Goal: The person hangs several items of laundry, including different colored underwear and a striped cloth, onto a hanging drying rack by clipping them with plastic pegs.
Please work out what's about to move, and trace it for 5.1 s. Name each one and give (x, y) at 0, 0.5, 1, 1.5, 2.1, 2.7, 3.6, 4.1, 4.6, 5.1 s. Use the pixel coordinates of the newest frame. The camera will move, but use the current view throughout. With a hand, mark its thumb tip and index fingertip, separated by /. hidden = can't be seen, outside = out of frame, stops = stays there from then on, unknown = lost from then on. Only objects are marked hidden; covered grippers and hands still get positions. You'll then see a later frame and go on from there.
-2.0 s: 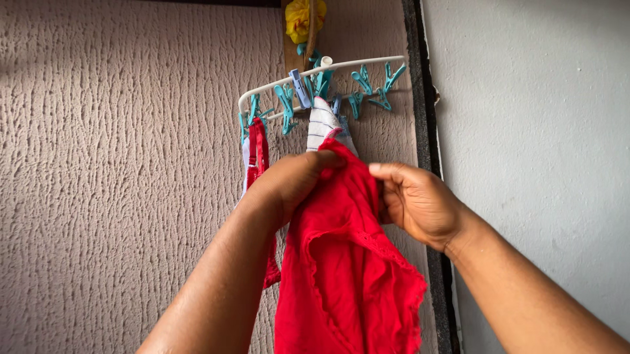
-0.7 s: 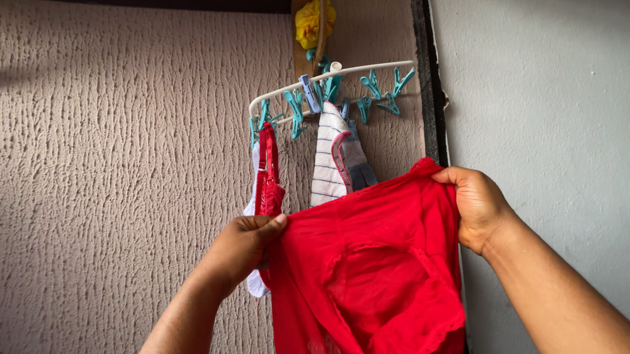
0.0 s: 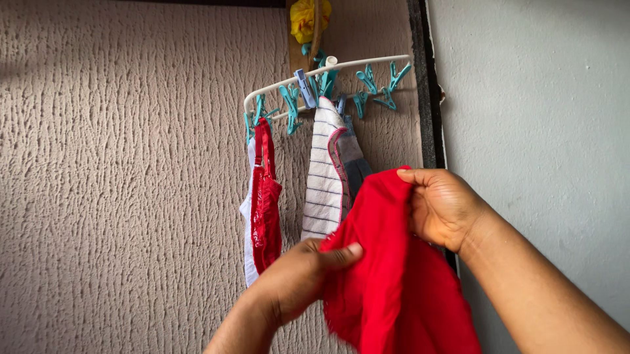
red lace-trimmed underwear: (399, 275) (366, 266) (332, 261) (337, 258) (420, 272) (369, 277) (362, 271) (368, 276) (381, 257) (374, 266)
left hand: (347, 234)/(366, 254) (310, 168)/(352, 172) (299, 160)/(331, 164) (303, 158)/(334, 159) (340, 237)/(331, 266) (347, 200)/(352, 213) (271, 221)/(290, 208) (267, 208)/(260, 213) (240, 179)/(255, 185) (272, 209)/(269, 225)
right hand: (404, 174)/(384, 180) (406, 218)/(400, 227) (399, 325)/(392, 349) (373, 280)/(358, 279) (389, 173)/(373, 180) (377, 223)/(354, 214) (443, 200)/(437, 196) (458, 207)/(430, 220) (481, 154)/(483, 175) (491, 156)/(467, 163)

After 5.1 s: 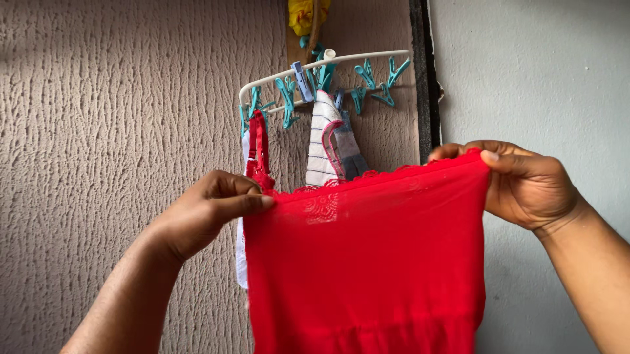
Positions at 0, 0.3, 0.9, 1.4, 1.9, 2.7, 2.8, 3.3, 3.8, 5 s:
red lace-trimmed underwear: (366, 264) (363, 257) (360, 262) (343, 263) (372, 269) (358, 259) (356, 264) (341, 255) (303, 246) (260, 219)
left hand: (264, 203)/(260, 220) (219, 183)/(229, 191) (251, 191)/(249, 206) (251, 199)/(249, 196) (337, 183)/(339, 184) (343, 181)/(346, 175) (342, 180)/(348, 174) (306, 182)/(308, 176) (297, 175)/(286, 183) (261, 136)/(263, 129)
right hand: (487, 153)/(463, 160) (489, 163)/(472, 173) (440, 171)/(435, 180) (427, 180)/(430, 180) (358, 165)/(370, 164) (360, 184)/(356, 168) (357, 198)/(351, 180) (349, 185)/(342, 190) (303, 161)/(297, 165) (253, 107)/(247, 116)

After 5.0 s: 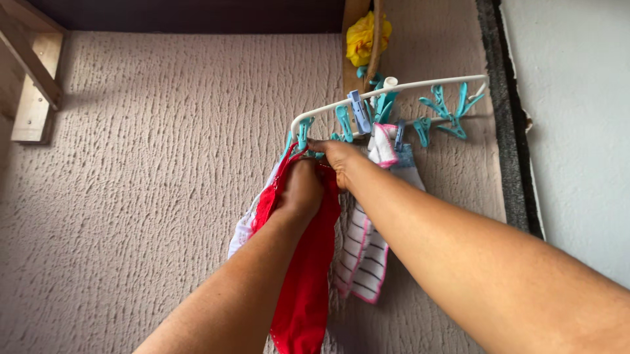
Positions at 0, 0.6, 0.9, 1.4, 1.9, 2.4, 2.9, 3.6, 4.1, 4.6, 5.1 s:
red lace-trimmed underwear: (307, 265) (307, 258) (313, 257) (334, 262) (376, 305) (377, 247) (363, 238) (371, 286) stops
white bra: (242, 231) (242, 231) (242, 231) (242, 231) (242, 231) (242, 231) (242, 231) (242, 231) (332, 296) (337, 292) (344, 298)
red lace bra: (266, 202) (266, 202) (266, 202) (266, 202) (266, 202) (266, 202) (266, 202) (308, 298) (299, 280) (308, 276) (315, 276)
left hand: (313, 171)/(316, 164) (305, 179)/(299, 174) (309, 173)/(302, 173) (317, 167)/(312, 170) (350, 247)/(335, 247) (374, 305)/(352, 294) outside/(366, 336) (336, 203)/(315, 202) (322, 188)/(327, 195) (321, 181)/(308, 186) (329, 184)/(326, 188)
right hand: (306, 141)/(300, 151) (320, 144)/(315, 155) (320, 145)/(316, 158) (316, 149)/(313, 164) (345, 195)/(346, 178) (340, 267)/(324, 269) (344, 240)/(314, 255) (314, 253)/(299, 264) (333, 185)/(328, 195) (327, 185)/(322, 189) (345, 199)/(337, 203)

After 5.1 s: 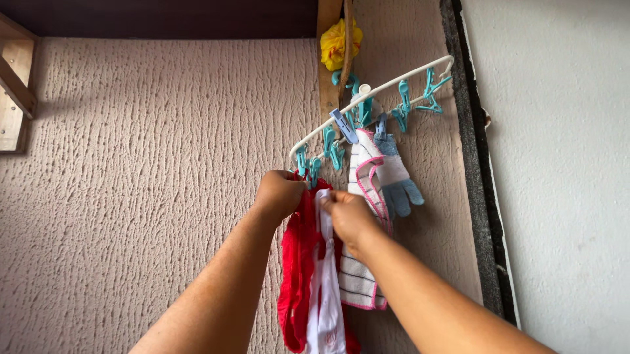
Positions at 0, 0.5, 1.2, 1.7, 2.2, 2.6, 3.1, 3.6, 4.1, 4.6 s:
white bra: (326, 290) (358, 276) (341, 256) (341, 253) (328, 254) (329, 255) (324, 253) (341, 275) (314, 294) (317, 301)
red lace bra: (296, 270) (300, 266) (293, 272) (290, 274) (276, 291) (291, 262) (292, 271) (294, 278) (299, 300) (299, 300)
left hand: (307, 185)/(304, 189) (305, 177)/(309, 184) (303, 188)/(303, 188) (303, 176)/(298, 180) (296, 180)/(295, 179) (281, 185)/(284, 188) (280, 180)/(284, 178) (283, 183)/(287, 186) (314, 184)/(313, 203) (312, 179)/(317, 195)
right hand: (322, 198)/(314, 203) (311, 156)/(314, 172) (297, 156)/(301, 161) (313, 161)/(311, 165) (295, 164)/(309, 169) (299, 156)/(303, 160) (300, 155)/(305, 160) (315, 179)/(311, 180) (313, 180)/(306, 171) (321, 194)/(310, 191)

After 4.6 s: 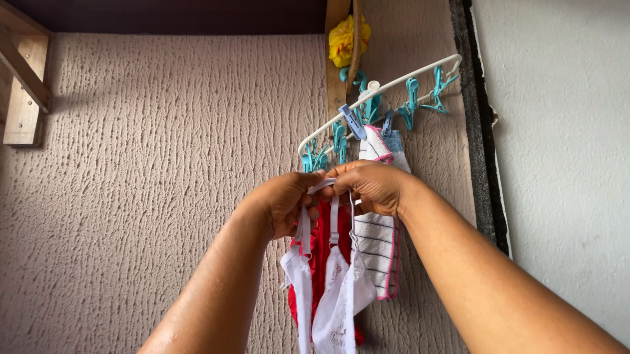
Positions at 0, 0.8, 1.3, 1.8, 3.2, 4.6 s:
white bra: (330, 290) (298, 271) (322, 265) (331, 271) (328, 270) (314, 264)
left hand: (321, 175)/(326, 191) (308, 156)/(303, 167) (326, 161)/(315, 171) (327, 164)/(319, 172) (329, 160)/(339, 169) (293, 192)/(304, 188)
right hand: (330, 190)/(319, 187) (314, 147)/(313, 155) (305, 148)/(311, 152) (320, 155)/(322, 161) (317, 138)/(319, 146) (336, 168)/(333, 186)

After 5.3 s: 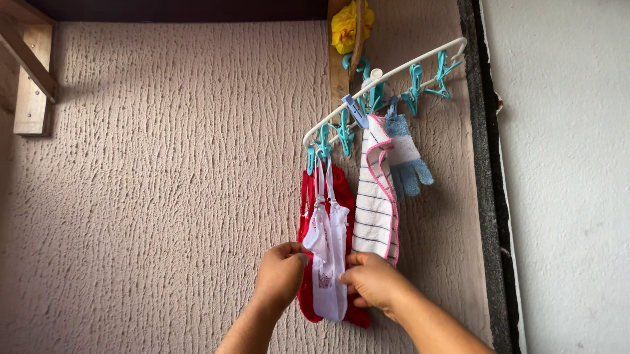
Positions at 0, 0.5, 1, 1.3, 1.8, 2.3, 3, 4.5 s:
white bra: (328, 254) (323, 258) (320, 260) (323, 256) (328, 241) (308, 259) (336, 271) (336, 271)
left hand: (305, 258)/(308, 255) (287, 282)/(296, 268) (314, 281)/(316, 289) (307, 268)/(317, 274) (308, 230)/(319, 222) (273, 284)/(296, 291) outside/(280, 348) outside
right hand: (340, 276)/(343, 263) (345, 311)/(333, 304) (337, 300)/(326, 304) (336, 295)/(326, 296) (343, 281)/(327, 281) (331, 301)/(325, 309) outside outside

